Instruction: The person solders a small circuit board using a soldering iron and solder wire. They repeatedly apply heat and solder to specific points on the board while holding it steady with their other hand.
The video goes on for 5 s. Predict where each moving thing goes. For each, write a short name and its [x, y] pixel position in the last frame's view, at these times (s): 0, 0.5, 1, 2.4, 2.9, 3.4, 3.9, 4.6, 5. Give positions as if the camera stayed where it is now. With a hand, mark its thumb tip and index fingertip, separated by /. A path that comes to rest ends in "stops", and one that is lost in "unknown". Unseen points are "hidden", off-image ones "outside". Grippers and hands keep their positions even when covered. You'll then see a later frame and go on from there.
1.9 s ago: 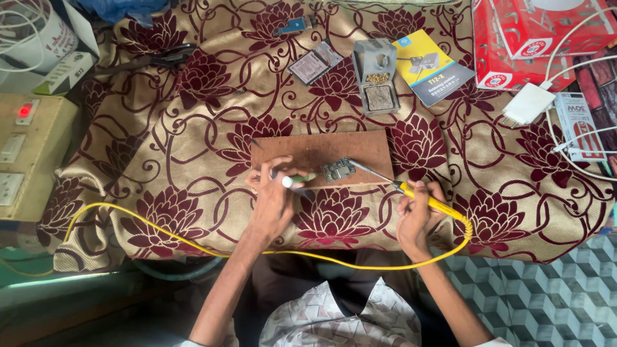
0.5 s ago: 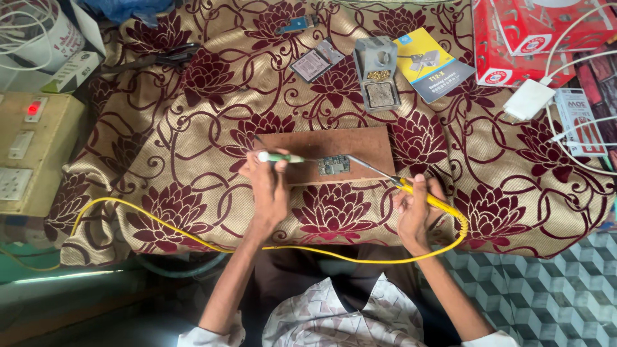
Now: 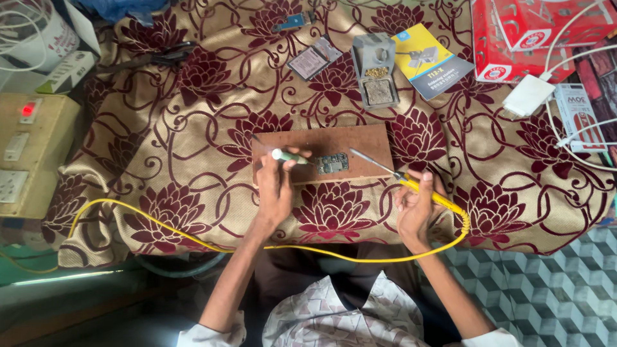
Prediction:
yellow soldering iron: [418, 187] [413, 191] [409, 192] [418, 183] [423, 167] [419, 168] stops
green screwdriver with white cap: [290, 157] [291, 158] [292, 159] [299, 164] [300, 167] [298, 166] stops
left hand: [286, 157]/[297, 149] [290, 161]/[296, 153] [288, 162]/[297, 154] [294, 170]/[309, 161] [295, 170]/[308, 165] [296, 168]/[305, 166] stops
right hand: [431, 174]/[409, 174] [423, 178]/[409, 182] [414, 177]/[404, 185] [417, 182]/[415, 173] [425, 156]/[425, 169] [420, 157]/[419, 171] [419, 156]/[416, 173] stops

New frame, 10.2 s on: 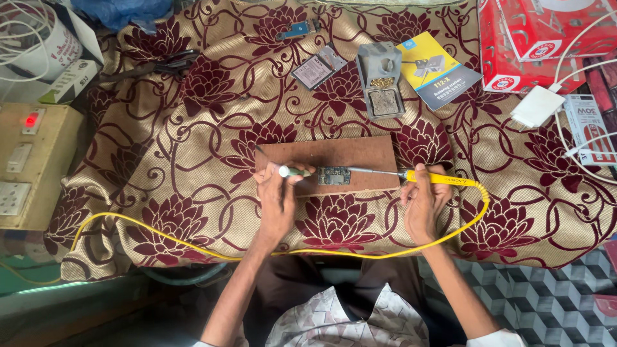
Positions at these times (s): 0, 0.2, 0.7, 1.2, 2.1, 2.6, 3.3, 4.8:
yellow soldering iron: [419, 176] [419, 177] [420, 178] [428, 175] [425, 188] [416, 194] [422, 175] [423, 184]
right hand: [421, 167]/[416, 179] [418, 169]/[415, 180] [422, 168]/[421, 182] [433, 167]/[425, 170] [412, 181]/[422, 180] [401, 189]/[405, 178] [417, 178]/[422, 163] [427, 174]/[425, 178]

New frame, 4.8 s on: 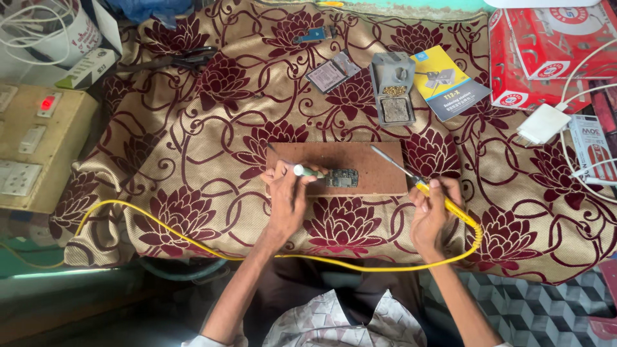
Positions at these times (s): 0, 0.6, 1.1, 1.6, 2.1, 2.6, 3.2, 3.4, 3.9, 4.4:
yellow soldering iron: [430, 192] [446, 188] [429, 191] stops
right hand: [435, 182]/[432, 185] [457, 182]/[449, 187] [438, 184]/[434, 186] [433, 181]/[427, 184] [435, 180]/[432, 182] [432, 177]/[428, 180] [431, 179]/[426, 181] [430, 181]/[427, 185] [430, 179]/[426, 182] [433, 176]/[427, 180]

